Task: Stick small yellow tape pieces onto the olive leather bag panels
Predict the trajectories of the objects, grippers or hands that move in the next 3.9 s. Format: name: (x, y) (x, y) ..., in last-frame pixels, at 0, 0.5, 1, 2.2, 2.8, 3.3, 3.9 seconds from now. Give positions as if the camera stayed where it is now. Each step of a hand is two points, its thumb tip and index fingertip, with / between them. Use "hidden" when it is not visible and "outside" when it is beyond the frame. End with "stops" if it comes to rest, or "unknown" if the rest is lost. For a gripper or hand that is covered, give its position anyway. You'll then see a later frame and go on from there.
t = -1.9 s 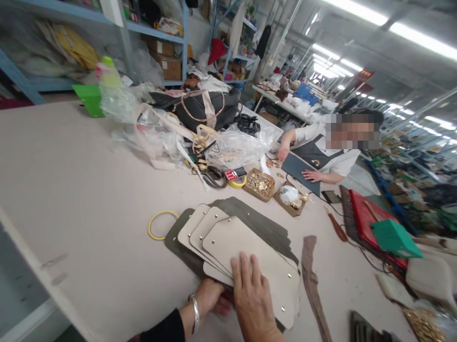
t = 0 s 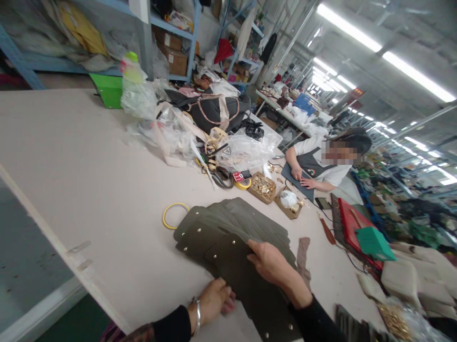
stack of olive leather bag panels: (239, 252) (230, 255) (235, 265) (240, 264) (249, 259) (251, 245) (248, 248)
left hand: (238, 294)/(235, 300) (197, 234)/(186, 210) (212, 255)/(203, 227) (220, 224)/(214, 205) (236, 228)/(225, 211) (227, 255)/(220, 222) (217, 267)/(217, 234)
right hand: (253, 259)/(250, 259) (237, 266)/(238, 250) (269, 326)/(293, 316) unknown

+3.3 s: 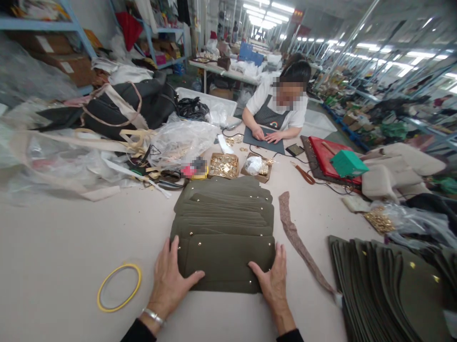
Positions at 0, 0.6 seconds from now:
left hand: (198, 261)/(175, 233) (190, 280)/(174, 249)

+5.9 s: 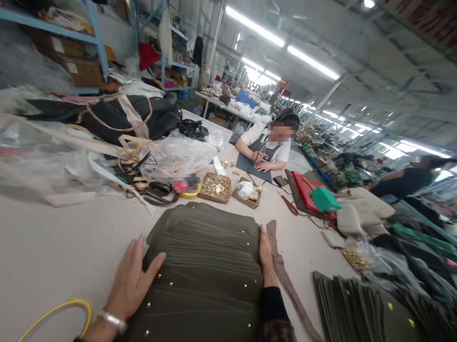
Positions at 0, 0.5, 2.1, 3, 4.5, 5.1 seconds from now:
stack of olive leather bag panels: (204, 276) (207, 301) (205, 297) stops
yellow tape roll: (57, 326) (57, 326) (57, 326) outside outside outside
left hand: (160, 261)/(142, 242) (180, 261)/(169, 235) outside/(201, 339) outside unknown

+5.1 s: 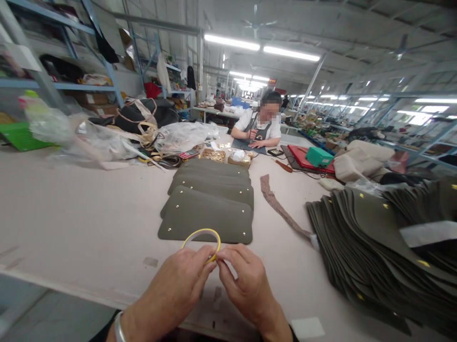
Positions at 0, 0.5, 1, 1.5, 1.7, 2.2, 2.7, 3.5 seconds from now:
yellow tape roll: (201, 247) (187, 234) (210, 217) (218, 225) (217, 225) (217, 224) (217, 223) (211, 227)
left hand: (211, 264)/(216, 265) (196, 251)/(206, 243) (223, 232)/(225, 240) (227, 245)/(228, 245) (227, 246)/(228, 246) (227, 243)/(228, 245) (224, 239)/(228, 244) (218, 242)/(227, 229)
right hand: (222, 263)/(213, 259) (214, 249)/(206, 255) (230, 228)/(231, 234) (243, 230)/(244, 238) (244, 231)/(243, 236) (249, 233)/(245, 237) (247, 231)/(242, 238) (230, 244)/(222, 245)

